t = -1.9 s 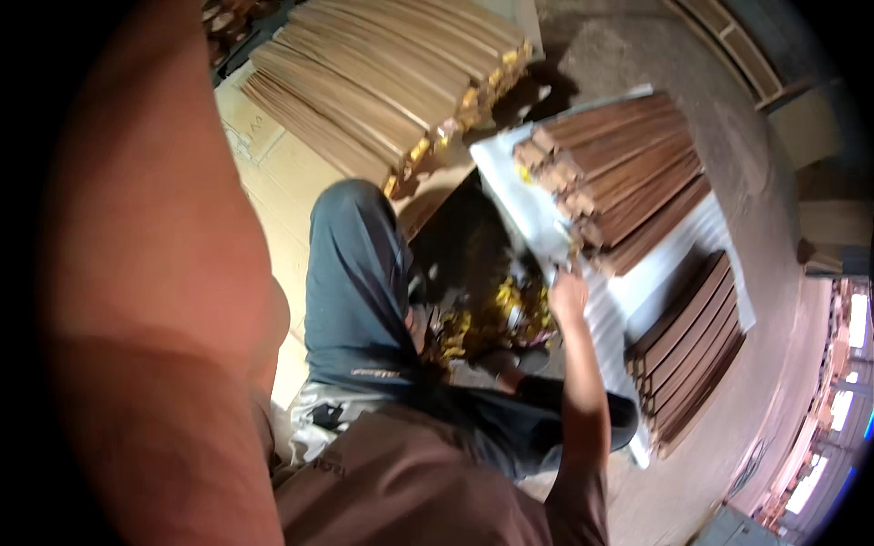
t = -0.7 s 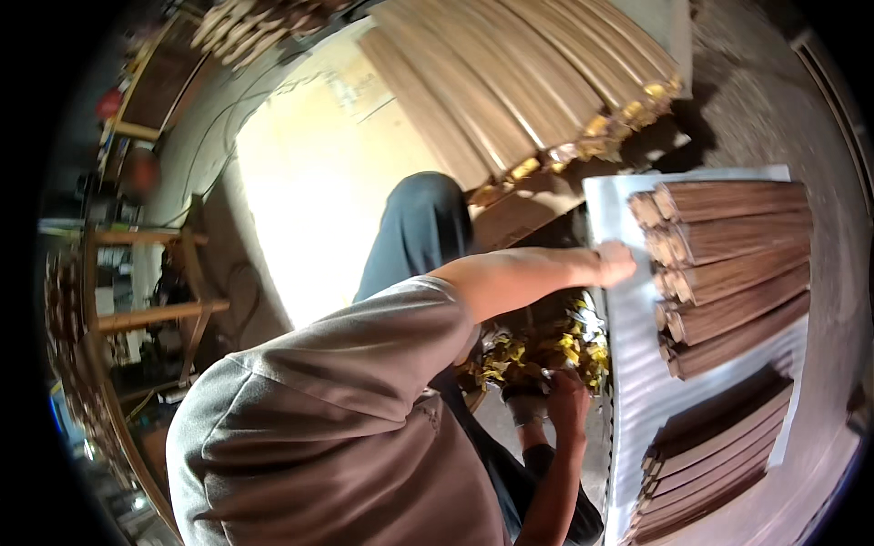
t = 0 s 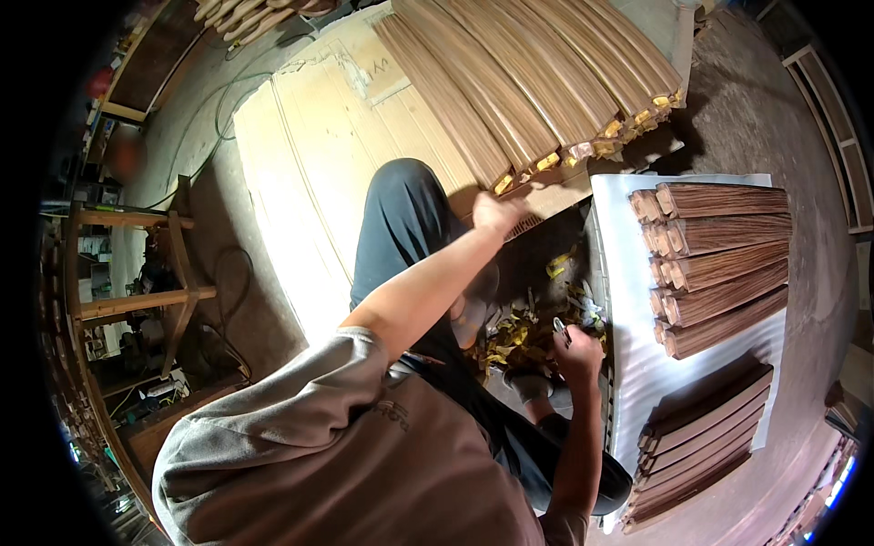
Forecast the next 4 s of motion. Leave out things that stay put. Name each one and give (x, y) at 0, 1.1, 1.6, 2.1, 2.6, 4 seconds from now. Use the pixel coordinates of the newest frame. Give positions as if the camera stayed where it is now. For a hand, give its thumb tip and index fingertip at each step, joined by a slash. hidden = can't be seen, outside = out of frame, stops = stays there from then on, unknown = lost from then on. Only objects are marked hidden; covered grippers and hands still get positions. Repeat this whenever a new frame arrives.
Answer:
curved wooden slat: (442, 100) (488, 170) (465, 195) (453, 199) (439, 198) (454, 203)
metal utility knife: (560, 329) (567, 311) (562, 324) (560, 331) (574, 350) (512, 354)
yellow tape strip: (503, 183) (541, 281) (529, 298) (516, 308) (506, 307) (506, 316)
left hand: (522, 205)/(508, 210) (527, 269)/(531, 263) (500, 259)/(527, 251) (481, 236)/(506, 244) (462, 230)/(504, 241) (454, 236)/(515, 239)
right hand: (560, 332)/(566, 340) (553, 280)/(553, 280) (544, 308)/(549, 305) (548, 314)/(548, 308) (585, 334)/(592, 333) (533, 327)/(532, 315)

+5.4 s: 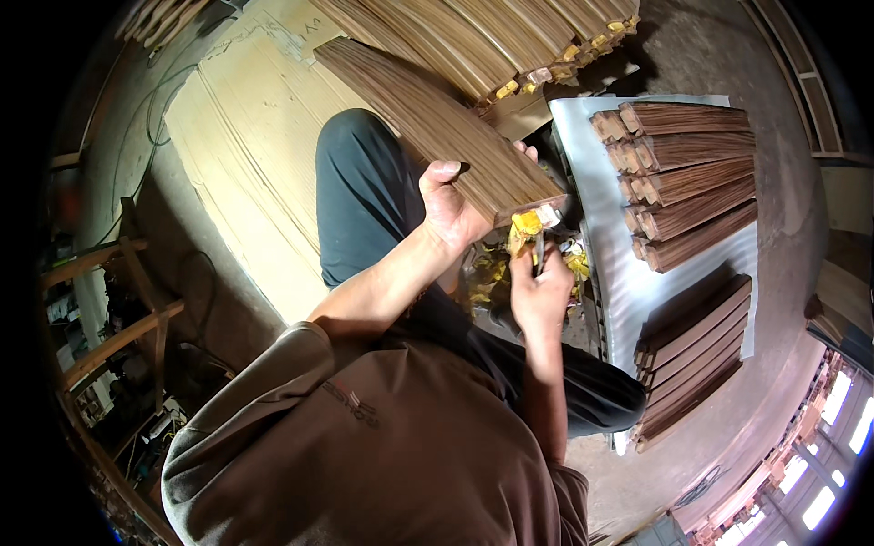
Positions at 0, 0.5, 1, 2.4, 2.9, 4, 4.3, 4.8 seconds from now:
curved wooden slat: (440, 126) (431, 121) (428, 115) (468, 130) (485, 142) (507, 142) (489, 107) (500, 72)
metal utility knife: (538, 253) (687, 315) (547, 230) (521, 262) (518, 284) (573, 330) (594, 302) (610, 315)
yellow tape strip: (523, 228) (645, 245) hidden hidden hidden hidden hidden hidden
left hand: (454, 166)/(506, 140) (474, 158)/(516, 149) (492, 147)/(508, 160) (503, 167)/(490, 145) (518, 188)/(500, 160) (531, 180)/(525, 166) (524, 152)/(518, 137) (538, 96)/(537, 78)
right hand: (523, 255)/(527, 260) (672, 281)/(667, 277) (525, 223)/(548, 213) (521, 259)/(514, 241) (524, 278)/(529, 272) (576, 315)/(586, 318) (566, 299)/(613, 276) (614, 326)/(625, 311)

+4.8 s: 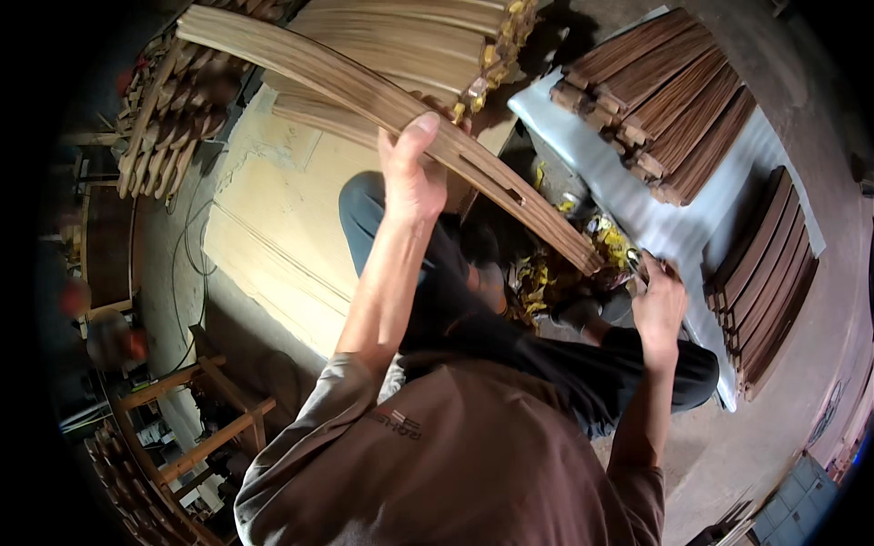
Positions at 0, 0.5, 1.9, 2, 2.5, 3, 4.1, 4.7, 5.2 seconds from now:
curved wooden slat: (396, 112) outside (399, 166) (395, 163) (418, 141) (435, 140) (426, 134) (440, 123) (414, 111)
metal utility knife: (638, 266) (725, 251) (569, 184) (569, 187) (581, 191) (592, 195) (618, 203) (639, 216) (645, 199)
yellow tape strip: hidden hidden (516, 183) (516, 179) (539, 166) (558, 164) (573, 186) (618, 237) hidden
left hand: (425, 113)/(433, 97) (418, 79)/outside (460, 200)/(498, 138) (456, 195)/(500, 143) (495, 173)/(507, 137) (508, 179)/(538, 130) (504, 166)/(529, 114) (486, 139)/(500, 80) (460, 121)/(473, 55)
right hand: (647, 276)/(650, 255) (718, 220)/(708, 199) (529, 187)/(528, 175) (530, 186)/(533, 170) (546, 180)/(555, 178) (574, 185)/(579, 185) (599, 197)/(598, 196) (631, 219)/(628, 212) (641, 209)/(641, 204)

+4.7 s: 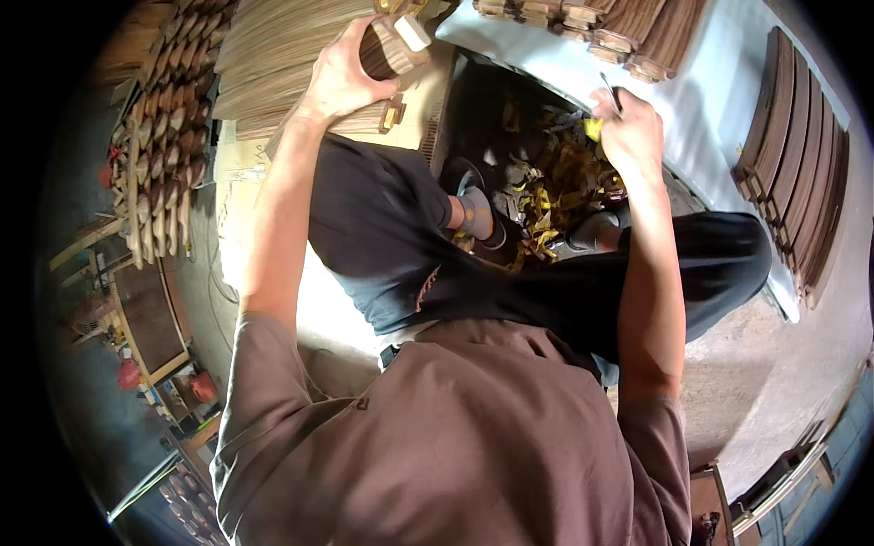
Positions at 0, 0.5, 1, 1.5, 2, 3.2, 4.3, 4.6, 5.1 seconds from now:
curved wooden slat: (335, 85) (305, 87) (332, 73) (323, 97) (357, 84) (334, 91) (334, 126) (292, 99) outside
metal utility knife: (610, 96) (607, 72) (606, 42) (505, 43) (533, 54) (486, 37) (585, 125) (654, 116) outside
left hand: (391, 77)/(377, 16) (354, 73)/(341, 8) (395, 69)/(396, 11) (412, 80)/(382, 43) (394, 273)/(418, 261) (365, 299)/(373, 296) (313, 116)/(351, 104) (344, 102)/(343, 90) (458, 75)/(387, 2)
right hand: (602, 102)/(596, 96) (605, 85)/(607, 81) (557, 47)/(569, 45) (454, 30)/(465, 23) (471, 19)/(485, 13) (427, 18)/(455, 24) (555, 128)/(559, 105) (626, 87)/(626, 119) outside

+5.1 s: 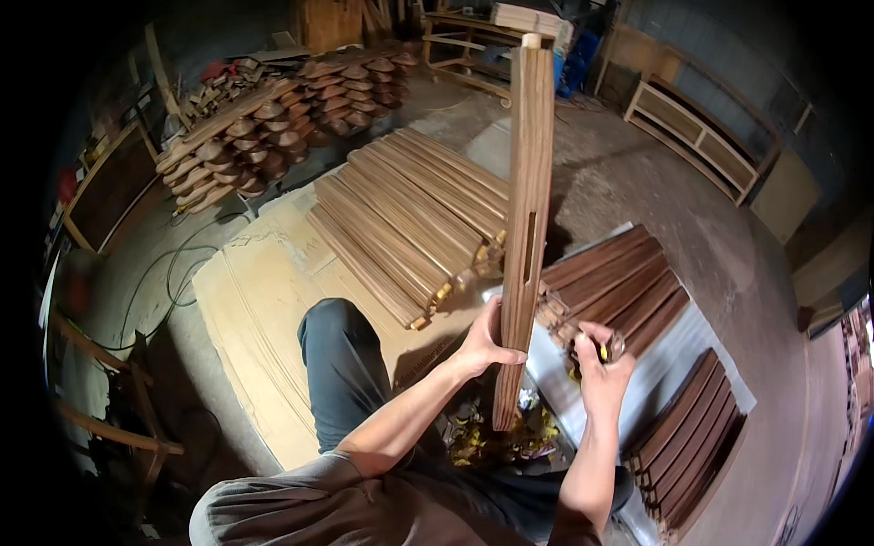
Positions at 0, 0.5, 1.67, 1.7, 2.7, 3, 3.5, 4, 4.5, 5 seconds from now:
curved wooden slat: (526, 232) (596, 257) (602, 338) (602, 336) (619, 299) stops
curved wooden slat: (380, 235) (380, 235) (380, 235) (380, 235) (380, 235) (380, 235) (381, 240) (434, 253) (461, 284) (454, 296)
metal utility knife: (606, 351) (597, 349) (634, 407) (636, 411) (610, 406) (612, 407) (601, 407) (588, 368) (582, 362) (571, 355)
left hand: (523, 355)/(514, 292) (571, 396)/(559, 328) (541, 384)/(552, 365) (541, 380)/(552, 361) (581, 335)/(581, 339) (560, 319)/(563, 311) (432, 289)/(444, 271) (504, 305)/(518, 274) (531, 351)/(552, 315) (529, 330)/(539, 292)
right hand: (576, 338)/(578, 328) (573, 350)/(615, 328) (628, 402)/(634, 394) (628, 405)/(634, 398) (606, 405)/(611, 398) (607, 404)/(612, 414) (596, 404)/(603, 411) (574, 359)/(574, 361) (560, 342)/(560, 343) (546, 342)/(548, 339)

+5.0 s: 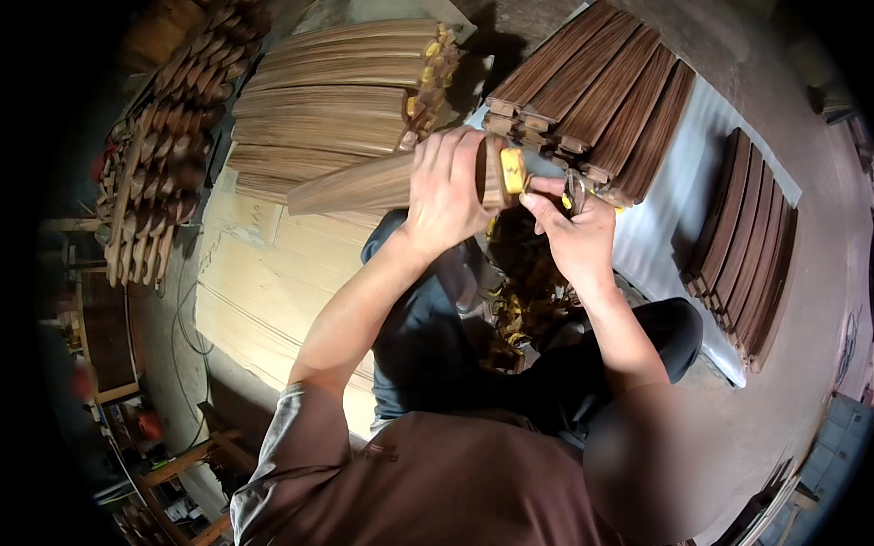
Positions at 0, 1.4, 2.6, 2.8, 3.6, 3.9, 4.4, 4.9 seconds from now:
curved wooden slat: (389, 184) (398, 192) (367, 174) (336, 185) (328, 192) (320, 196) stops
metal utility knife: (572, 198) (521, 147) (556, 147) (613, 138) (541, 156) (641, 114) (517, 182) (529, 132)
left hand: (500, 183)/(482, 130) (474, 192)/(459, 132) (456, 196)/(458, 133) (452, 203)/(465, 145) (453, 222)/(469, 159) (453, 223)/(464, 153) (456, 221)/(461, 154) (454, 215)/(454, 148)
right hand: (529, 193)/(531, 186) (486, 163)/(501, 164) (538, 120)/(531, 116) (617, 94)/(586, 128) (522, 151)/(516, 155) (593, 129)/(576, 136) (510, 181)/(488, 165) (508, 148)/(503, 146)

